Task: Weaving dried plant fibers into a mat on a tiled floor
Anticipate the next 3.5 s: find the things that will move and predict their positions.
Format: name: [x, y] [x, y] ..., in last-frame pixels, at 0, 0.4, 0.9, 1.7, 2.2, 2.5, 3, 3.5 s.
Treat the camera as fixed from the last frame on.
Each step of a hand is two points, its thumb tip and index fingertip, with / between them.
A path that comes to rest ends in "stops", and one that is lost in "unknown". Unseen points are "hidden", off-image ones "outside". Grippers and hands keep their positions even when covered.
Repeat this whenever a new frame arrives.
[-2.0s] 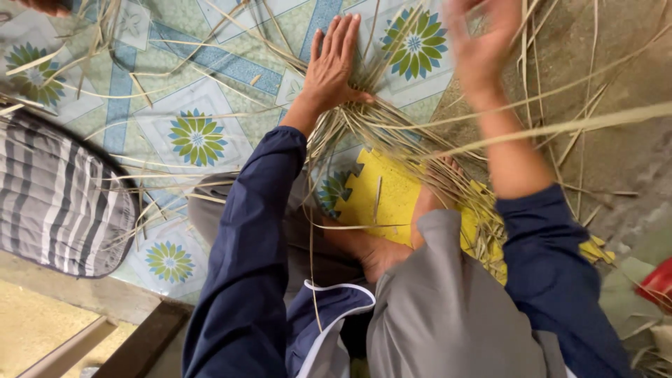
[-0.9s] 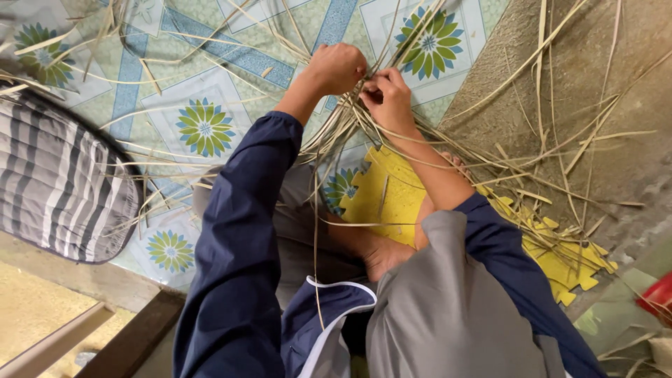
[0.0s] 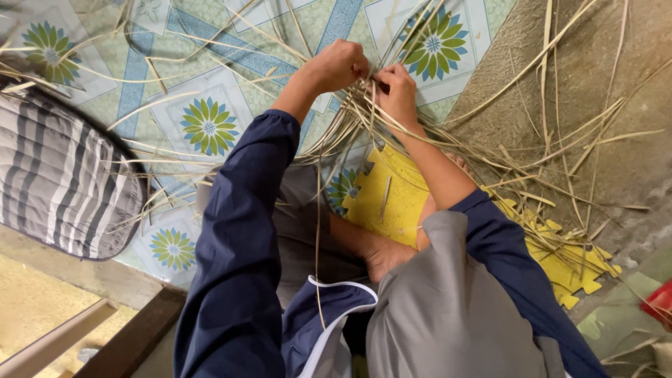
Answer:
left hand: [357, 71]/[367, 77] [363, 70]/[359, 75] [359, 80]/[353, 74] [360, 79]/[367, 77] [359, 86]/[357, 86] [348, 95]/[359, 88] [361, 129]/[367, 92] [381, 125]/[377, 112]
right hand: [366, 84]/[370, 78] [366, 81]/[368, 75] [366, 88]/[365, 82] [369, 89]/[372, 80] [370, 82]/[372, 76] [369, 83]/[369, 78] [364, 80]/[360, 69] [364, 83]/[359, 65]

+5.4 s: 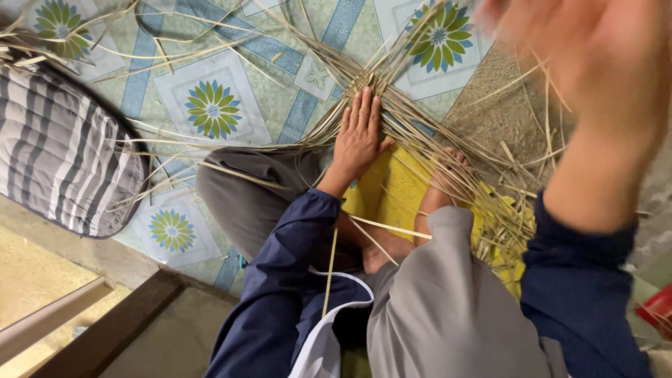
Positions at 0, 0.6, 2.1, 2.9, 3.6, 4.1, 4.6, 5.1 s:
cross-shaped woven fiber bundle: [365, 86] [340, 91] [334, 87] [342, 96] [348, 100] [362, 115] [366, 97] [343, 105]
left hand: [394, 140]/[375, 96] [310, 110]/[305, 97] [333, 87]/[333, 81] [334, 90]/[333, 83] [338, 91]/[340, 88] [376, 133]/[357, 90] [372, 131]/[371, 82] [393, 104]/[397, 73]
right hand: [500, 7]/outside [335, 316]/[292, 303] [331, 70]/[327, 64] [354, 92]/[344, 91] [348, 94]/[344, 90] [364, 94]/[359, 95] [365, 122]/[369, 115] [367, 145]/[366, 139]

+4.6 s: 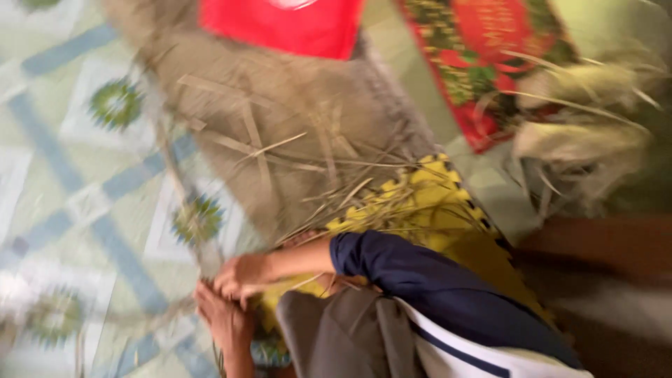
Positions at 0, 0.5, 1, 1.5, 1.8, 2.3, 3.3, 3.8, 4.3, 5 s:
cross-shaped woven fiber bundle: [218, 286] [209, 311] [182, 281] [154, 307] [154, 307] [154, 307] [154, 307] [154, 307] [154, 307] [145, 312]
left hand: [243, 298]/[204, 281] [232, 273]/[209, 262] [214, 291]/[182, 267] [192, 344]/[158, 326] outside outside [119, 359]/[108, 336] [131, 345]/[121, 314] [184, 335]/[127, 340] [165, 338]/[125, 338]
right hand: [231, 301]/[229, 295] [253, 307]/[246, 307] [392, 230]/[384, 236] [208, 254]/[196, 259] [174, 280]/[146, 290] [163, 276]/[141, 286] [144, 289]/[121, 300] [246, 263]/[231, 261] [195, 294]/[191, 271] [169, 327]/[144, 295]

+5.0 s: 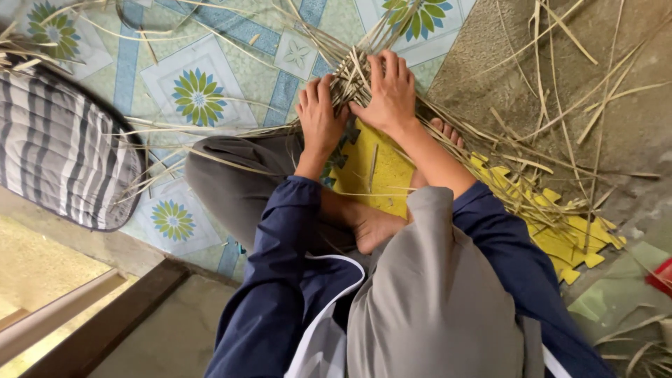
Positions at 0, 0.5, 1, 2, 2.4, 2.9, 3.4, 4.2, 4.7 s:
thin dried fiber strip: hidden hidden hidden hidden [609, 110] [596, 114] [552, 117] [442, 125] [454, 57]
left hand: [344, 108]/[329, 75] [350, 106]/[333, 80] [354, 109]/[329, 77] [356, 100]/[336, 71] [347, 100]/[322, 68] [350, 108]/[344, 82] [390, 112]/[404, 97] [443, 139]/[454, 137] [434, 157]/[429, 167]
right hand: [352, 102]/[371, 57] [357, 91]/[359, 55] [383, 64]/[384, 46] [392, 69]/[398, 51] [603, 127]/[623, 121] [586, 154]/[596, 152] outside [449, 138]/[449, 133] [479, 147]/[476, 142]

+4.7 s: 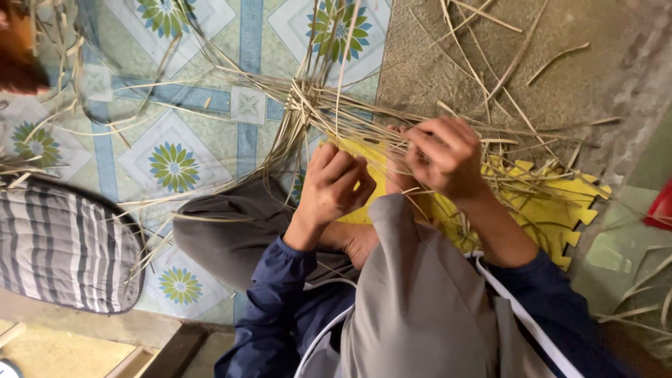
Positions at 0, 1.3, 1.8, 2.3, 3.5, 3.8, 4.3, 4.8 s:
cross-shaped woven fiber bundle: [302, 97] [302, 97] [367, 70] [403, 80] [341, 69] [315, 68] [302, 101] [305, 96]
long dried fiber strip: [520, 50] [547, 66] [573, 124] hidden [331, 111] [351, 84] [307, 146] [342, 148]
left hand: [360, 164]/[360, 174] [354, 128]/[365, 121] [320, 141]/[326, 136] [540, 95]/[577, 57] [234, 150]/[230, 149] [230, 203]/[228, 201] [245, 239]/[215, 207] [197, 191]/[210, 174]
right hand: [413, 139]/[410, 135] [517, 100]/[518, 98] [624, 121]/[641, 106] unknown

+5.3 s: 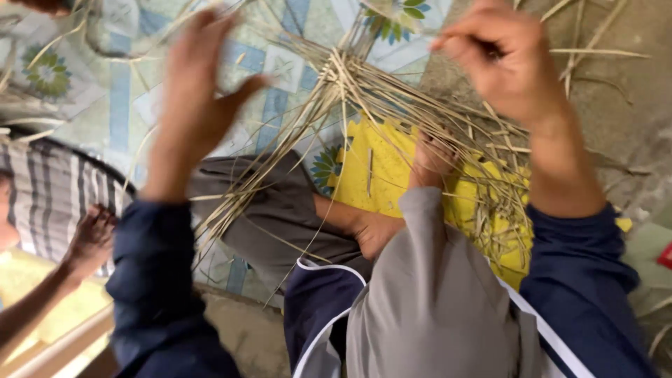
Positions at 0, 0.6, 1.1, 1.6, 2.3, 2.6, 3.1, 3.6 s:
long dried fiber strip: [388, 19] [297, 101] [310, 162] [353, 145] [447, 110] [457, 107] [471, 117] [486, 103]
left hand: [263, 85]/[233, 22] outside [315, 170]/[294, 165] [337, 263]/[338, 256] [322, 281]/[321, 276] [333, 289]/[330, 284] [325, 285]/[325, 287] [313, 267]/[316, 262]
right hand: [451, 41]/[441, 43] [342, 139]/[331, 109] [311, 141]/[303, 142] [368, 45]/[367, 42] outside outside outside outside

